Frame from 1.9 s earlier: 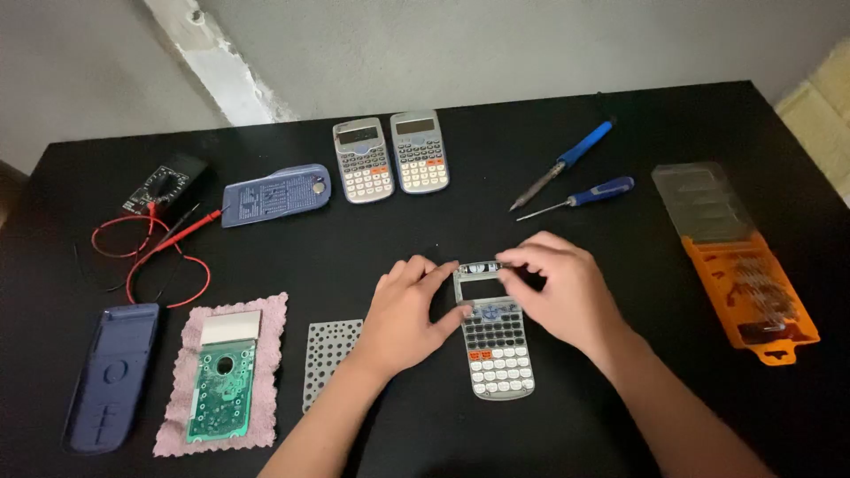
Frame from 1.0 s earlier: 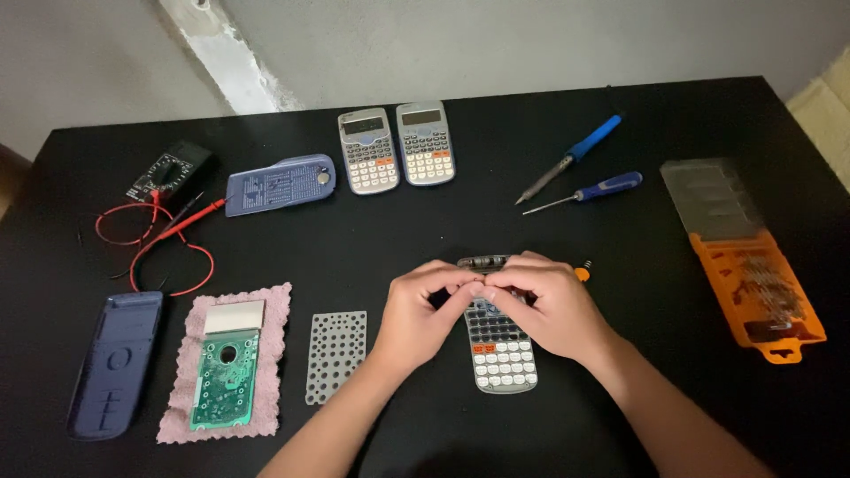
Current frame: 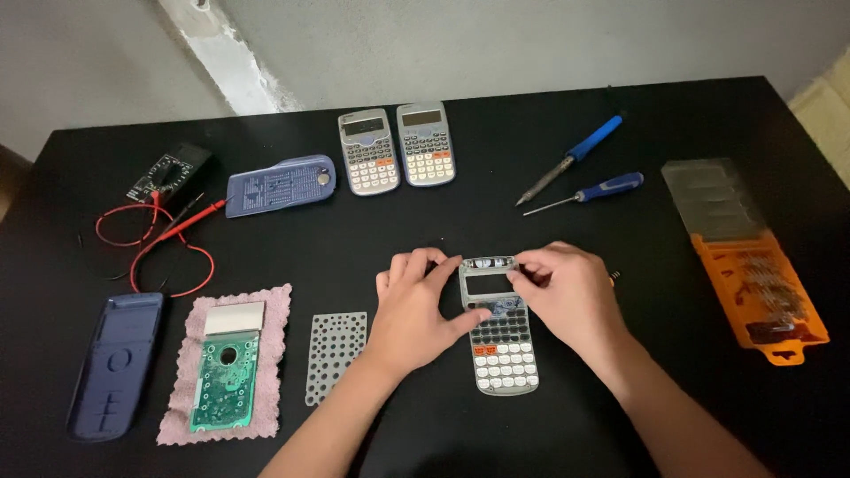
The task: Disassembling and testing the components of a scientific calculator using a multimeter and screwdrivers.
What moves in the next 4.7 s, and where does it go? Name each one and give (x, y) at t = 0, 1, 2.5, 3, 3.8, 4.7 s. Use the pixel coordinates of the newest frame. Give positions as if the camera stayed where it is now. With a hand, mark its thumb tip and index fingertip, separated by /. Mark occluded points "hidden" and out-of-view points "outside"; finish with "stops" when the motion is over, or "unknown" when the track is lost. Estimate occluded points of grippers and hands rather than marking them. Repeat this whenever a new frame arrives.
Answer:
opened calculator front shell with keys: (499, 327) (500, 328) (502, 329) (502, 328) (495, 333) (456, 308)
black and white AAA battery: (487, 263) (493, 263) (490, 264) (492, 263) (484, 269) (512, 284)
left hand: (480, 317)/(455, 264) (480, 318)/(474, 262) (471, 282)/(472, 271) (478, 277)/(474, 267) (469, 283)/(465, 230) (454, 350)/(440, 286)
right hand: (517, 278)/(518, 262) (517, 271)/(513, 262) (514, 268)/(511, 263) (513, 269)/(511, 264) (508, 273)/(498, 255) (525, 288)/(515, 279)

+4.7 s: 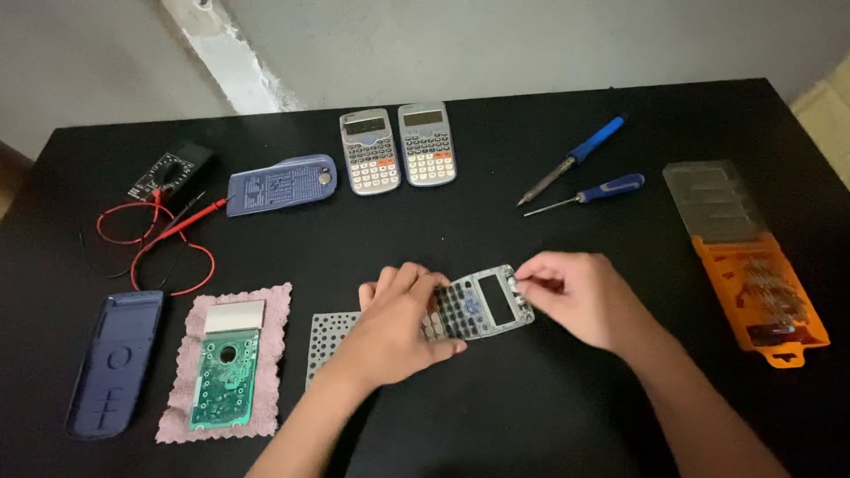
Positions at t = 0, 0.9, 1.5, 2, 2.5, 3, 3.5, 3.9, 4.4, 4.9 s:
opened calculator front shell with keys: (460, 311) (459, 311) (459, 311) (460, 314) (469, 339) (477, 345) (476, 357) stops
black and white AAA battery: (515, 287) (519, 299) (517, 299) (521, 281) (552, 262) (535, 250) (487, 343) (459, 373) (394, 342) (399, 344)
left hand: (457, 352)/(442, 288) (479, 350)/(465, 277) (478, 351)/(466, 277) (482, 352)/(458, 279) (495, 374)/(423, 300) (481, 397)/(421, 322) (460, 362)/(473, 335) (467, 411)/(474, 336) (389, 377)/(399, 322) (402, 381)/(400, 328)
right hand: (529, 291)/(518, 282) (524, 287)/(515, 287) (514, 290)/(518, 282) (530, 272)/(518, 258) (554, 246)/(538, 231) (543, 274)/(533, 241) (505, 325)/(472, 292) (475, 351)/(448, 279) (548, 282)/(550, 214) (575, 274)/(564, 247)

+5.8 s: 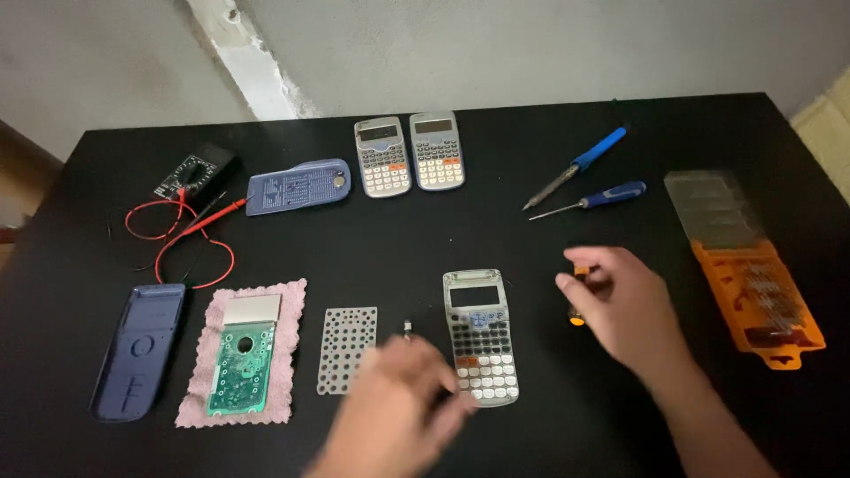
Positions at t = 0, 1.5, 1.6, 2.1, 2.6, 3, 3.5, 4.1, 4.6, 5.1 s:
opened calculator front shell with keys: (481, 337) (482, 331) (482, 332) (480, 334) (481, 337) (481, 335) (481, 335) (481, 335) (479, 331) (466, 369)
left hand: (469, 405)/(448, 396) (521, 437)/(529, 413) (520, 436)/(527, 412) (518, 438)/(527, 411) (470, 424)/(461, 396) (470, 414)/(459, 394) (467, 410)/(459, 400) (469, 409)/(450, 400) (423, 362)/(428, 342) (432, 275)/(446, 327)
right hand: (564, 285)/(570, 258) (503, 264)/(494, 269) (506, 267)/(495, 267) (504, 270)/(499, 269) (500, 263)/(501, 268) (500, 264)/(503, 269) (504, 268)/(496, 271) (504, 268)/(497, 265) (508, 258)/(497, 253) (505, 285)/(488, 275)

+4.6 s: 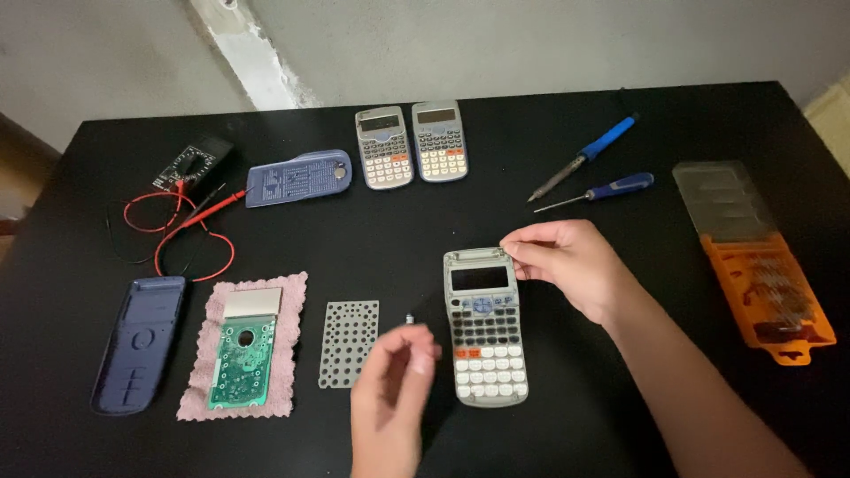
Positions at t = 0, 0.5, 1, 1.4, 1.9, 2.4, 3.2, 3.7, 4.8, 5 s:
opened calculator front shell with keys: (485, 327) (473, 368) (472, 378) (468, 380) (468, 382) (468, 378) (474, 382) (481, 383) (486, 370) (487, 369)
left hand: (427, 358)/(432, 337) (436, 269)/(450, 323) (450, 293)/(451, 335) (449, 296)/(451, 336) (450, 299)/(453, 337) (450, 299)/(454, 336) (455, 301)/(459, 337) (465, 307)/(478, 314) (455, 304)/(471, 286) (455, 305)/(471, 286)
right hand: (515, 251)/(502, 246) (511, 280)/(494, 269) (500, 305)/(491, 281) (506, 301)/(493, 286) (512, 295)/(502, 277) (510, 305)/(501, 294) (558, 257)/(545, 239) (521, 292)/(508, 309) (525, 288)/(511, 293) (525, 287)/(509, 293)

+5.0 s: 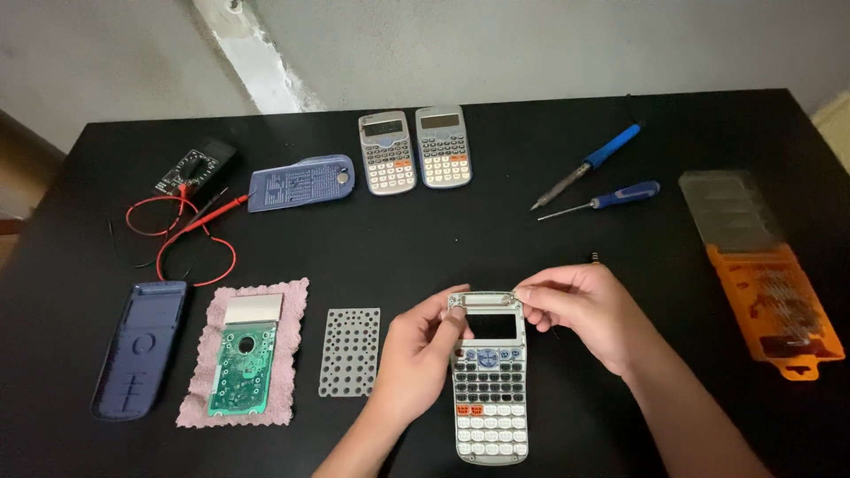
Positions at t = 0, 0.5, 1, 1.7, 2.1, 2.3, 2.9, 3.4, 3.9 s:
opened calculator front shell with keys: (489, 377) (488, 366) (494, 363) (495, 365) (494, 364) stops
left hand: (458, 313)/(473, 294) (456, 316)/(455, 293) (456, 316)/(453, 294) (456, 318)/(452, 301) (456, 318)/(455, 312) (454, 317)/(452, 316) (457, 317)/(456, 305) stops
right hand: (528, 295)/(512, 300) (527, 298)/(513, 292) (527, 295)/(516, 284) (528, 300)/(517, 292) (525, 303)/(516, 291) (528, 306)/(516, 292) (536, 299)/(520, 274) (534, 301)/(519, 272) (542, 352)/(516, 336)

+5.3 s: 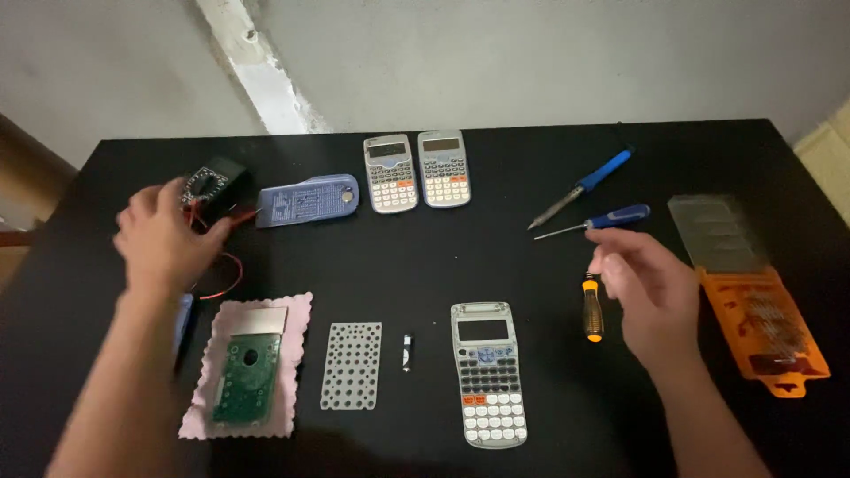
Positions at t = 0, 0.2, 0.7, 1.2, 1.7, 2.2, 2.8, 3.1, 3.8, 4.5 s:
black multimeter: (212, 186) (212, 186) (208, 184) (206, 187) (172, 178) (307, 22) (479, 231) (475, 232) stops
red test probe with lead: (240, 219) (240, 219) (237, 202) (234, 188) (198, 166) (298, 54) (467, 255) (458, 254) (432, 218) (417, 161)
left hand: (223, 225)/(179, 182) (218, 239)/(148, 197) (216, 234)/(155, 187) (220, 221)/(177, 218) (192, 209)/(164, 226) (309, 122)/(266, 70) (434, 272)/(438, 206) (435, 271)/(445, 225) (422, 232)/(429, 218) (428, 174)/(437, 146)
right hand: (607, 267)/(590, 237) (607, 263)/(598, 230) (601, 262)/(594, 229) (590, 264)/(591, 234) (600, 254)/(602, 220) (581, 198)/(564, 175) (494, 266)/(489, 206) (492, 267)/(491, 213) (493, 210)/(494, 186) (423, 188)/(427, 187)

